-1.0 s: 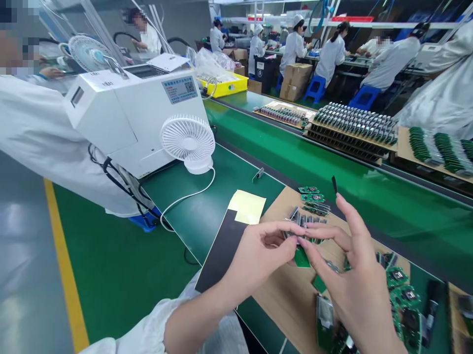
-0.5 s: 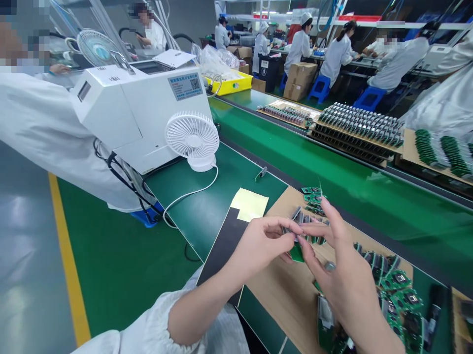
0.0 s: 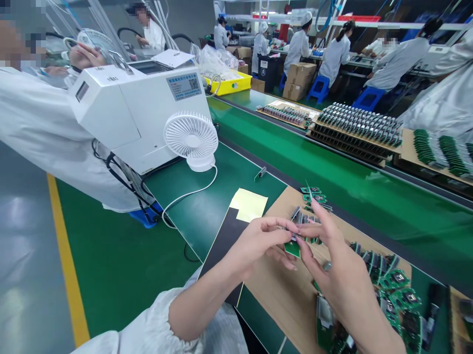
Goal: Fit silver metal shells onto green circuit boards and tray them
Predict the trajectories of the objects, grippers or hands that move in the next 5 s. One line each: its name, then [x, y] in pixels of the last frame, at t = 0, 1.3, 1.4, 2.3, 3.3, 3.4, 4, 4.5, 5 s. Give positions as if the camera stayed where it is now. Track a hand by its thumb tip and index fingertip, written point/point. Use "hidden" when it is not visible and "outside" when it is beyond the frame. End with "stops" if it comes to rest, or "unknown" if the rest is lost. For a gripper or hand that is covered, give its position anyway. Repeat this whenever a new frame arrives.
green circuit board with silver shell: [293, 245] [296, 240] [297, 237] [306, 226] [317, 231] [317, 231] [317, 231] [317, 229] [313, 231]
black tape strip: [309, 190] [332, 188] [325, 193] [318, 199] [328, 198] [328, 198] [328, 197] [329, 197] [331, 194]
left hand: [298, 234]/[301, 235] [302, 233]/[292, 233] [301, 228]/[292, 228] [308, 230]/[309, 218] [317, 233]/[314, 221] [311, 229]/[316, 225] [309, 224]/[312, 226] [314, 232]/[309, 217] [313, 224]/[310, 221]
right hand: [306, 240]/[311, 199] [319, 231]/[333, 198] [306, 235]/[326, 199] [308, 229]/[323, 205] [322, 236]/[334, 204] [322, 236]/[336, 205] [322, 237]/[333, 204] [325, 234]/[335, 204] [317, 239]/[335, 203]

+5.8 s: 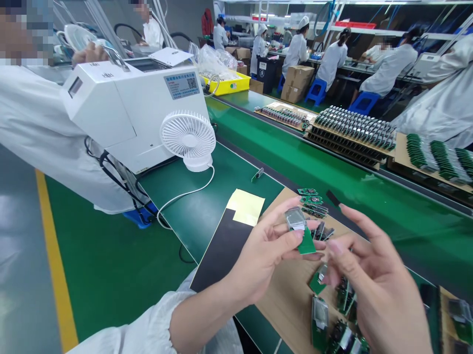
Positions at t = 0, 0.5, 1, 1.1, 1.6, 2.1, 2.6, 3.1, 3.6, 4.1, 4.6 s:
green circuit board with silver shell: [300, 230] [303, 236] [303, 239] [303, 239] [302, 240] [296, 229] [300, 237] [301, 238] [299, 238] [298, 237] [298, 229]
black tape strip: [333, 199] [302, 238] [302, 239] [302, 239] [302, 239] [309, 244] [300, 240] [300, 239] [302, 239] [302, 240] [303, 231]
left hand: [311, 232]/[301, 199] [328, 263]/[310, 207] [325, 254]/[316, 213] [322, 249]/[315, 212] [322, 247]/[316, 216] [313, 245]/[302, 202] [320, 253]/[307, 206] [318, 245]/[309, 209] [312, 238]/[311, 210] [311, 238]/[308, 216] [307, 226]/[298, 209]
right hand: [332, 241]/[340, 210] [314, 237]/[314, 246] [313, 238]/[314, 246] [314, 238]/[314, 246] [314, 238]/[313, 246] [318, 239]/[317, 255] [311, 238]/[311, 247] [313, 237]/[313, 247] [310, 238]/[311, 247] [310, 238]/[309, 221] [304, 244]/[299, 241]

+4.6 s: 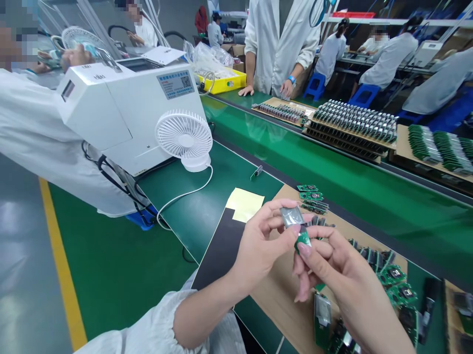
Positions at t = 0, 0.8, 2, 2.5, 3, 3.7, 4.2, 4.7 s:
green circuit board with silver shell: [296, 227] [308, 232] [311, 222] [306, 219] [311, 230] [310, 234] [308, 230] [308, 229]
black tape strip: [302, 229] [305, 225] [314, 224] [309, 223] [311, 236] [310, 239] [309, 235] [308, 233]
left hand: [306, 224]/[297, 207] [305, 225]/[313, 217] [314, 227]/[309, 192] [313, 229]/[304, 188] [321, 243]/[319, 203] [320, 246]/[320, 204] [318, 242]/[315, 200] [319, 239]/[314, 200]
right hand: [303, 242]/[299, 239] [308, 242]/[307, 242] [318, 241]/[311, 234] [313, 236]/[307, 232] [317, 232]/[311, 239] [316, 237]/[315, 254] [314, 234]/[311, 245] [311, 236]/[309, 239]

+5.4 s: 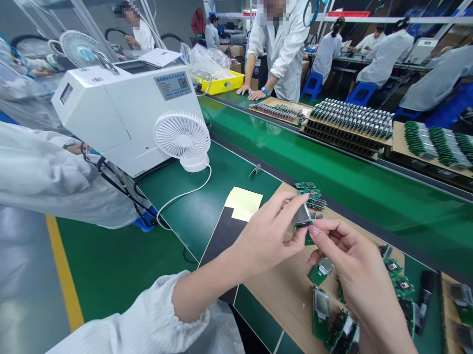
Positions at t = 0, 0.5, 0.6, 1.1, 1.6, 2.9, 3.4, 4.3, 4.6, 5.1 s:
green circuit board with silver shell: [304, 222] [306, 227] [306, 227] [306, 222] [283, 214] [254, 169] stops
black tape sheet with yellow backing: [227, 240] [227, 240] [227, 240] [227, 240] [227, 240] [227, 240] [233, 265] [264, 270] [265, 268] [269, 258]
left hand: [300, 226]/[310, 200] [296, 226]/[313, 203] [294, 226]/[314, 204] [306, 226]/[305, 200] [284, 213]/[284, 201] [242, 177]/[232, 169] [246, 221]/[249, 230] [272, 237]/[274, 246] [271, 233]/[270, 254] [272, 232]/[272, 260]
right hand: [308, 227]/[304, 228] [311, 226]/[308, 229] [313, 226]/[309, 230] [313, 227]/[305, 225] [298, 225]/[291, 221] [314, 226]/[301, 221] [270, 235]/[265, 228] [287, 233]/[285, 236] [284, 232]/[280, 231] [285, 237]/[284, 239]

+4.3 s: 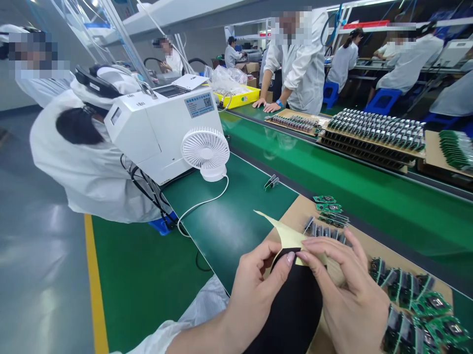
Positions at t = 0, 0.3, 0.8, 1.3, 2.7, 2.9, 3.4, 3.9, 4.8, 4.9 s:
black tape sheet with yellow backing: [290, 290] [290, 287] [293, 277] [256, 264] [258, 249] stops
second black tape strip: hidden [292, 250] [298, 255] [350, 236] [338, 253] [331, 254] [326, 250] [325, 249] [324, 238] [327, 238]
second green circuit board with silver shell: [353, 299] [353, 299] [353, 299] [353, 299] [330, 247] [330, 248] [328, 249] [326, 248] [319, 234] [324, 236]
left hand: [296, 254]/[296, 263] [294, 250]/[292, 272] [295, 249]/[294, 278] [261, 217]/[260, 228] [346, 261]/[324, 207] [349, 267]/[325, 210] [347, 263]/[331, 215] [343, 255]/[332, 217] [326, 235]/[313, 213] [328, 239]/[317, 216]
right hand: [311, 252]/[309, 254] [307, 250]/[303, 248] [308, 255]/[307, 257] [364, 240]/[366, 245] [352, 253]/[349, 267] [345, 252]/[342, 263] [342, 253]/[341, 261] [339, 247]/[338, 255] [327, 250]/[318, 268] [328, 249]/[326, 273]

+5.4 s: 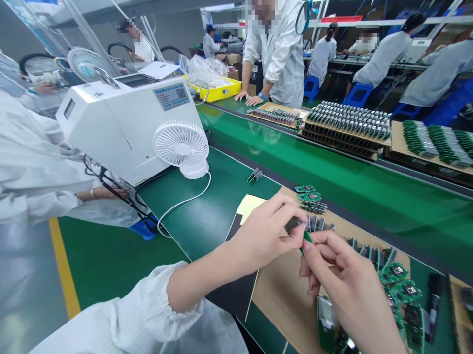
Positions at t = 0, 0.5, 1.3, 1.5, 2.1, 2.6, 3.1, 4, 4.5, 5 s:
second black tape strip: [297, 225] [311, 230] [312, 225] [312, 226] [309, 232] [308, 241] [307, 236] [303, 226] [303, 219] [305, 222]
second green circuit board with silver shell: [302, 230] [310, 231] [309, 219] [310, 219] [308, 226] [308, 235] [306, 232] [301, 222] [301, 214] [305, 224]
left hand: [301, 224]/[308, 223] [304, 231]/[324, 215] [309, 223]/[306, 189] [310, 225]/[306, 191] [311, 232]/[308, 199] [307, 240]/[308, 205] [306, 236]/[307, 205] [304, 228]/[298, 201] [299, 223]/[292, 190] [303, 220]/[311, 205]
right hand: [301, 240]/[306, 260] [316, 236]/[315, 258] [314, 238]/[306, 251] [313, 237]/[307, 252] [317, 232]/[314, 225] [312, 235]/[307, 245] [311, 233]/[311, 244] [304, 227]/[295, 224] [307, 226]/[303, 230] [311, 230]/[309, 236]

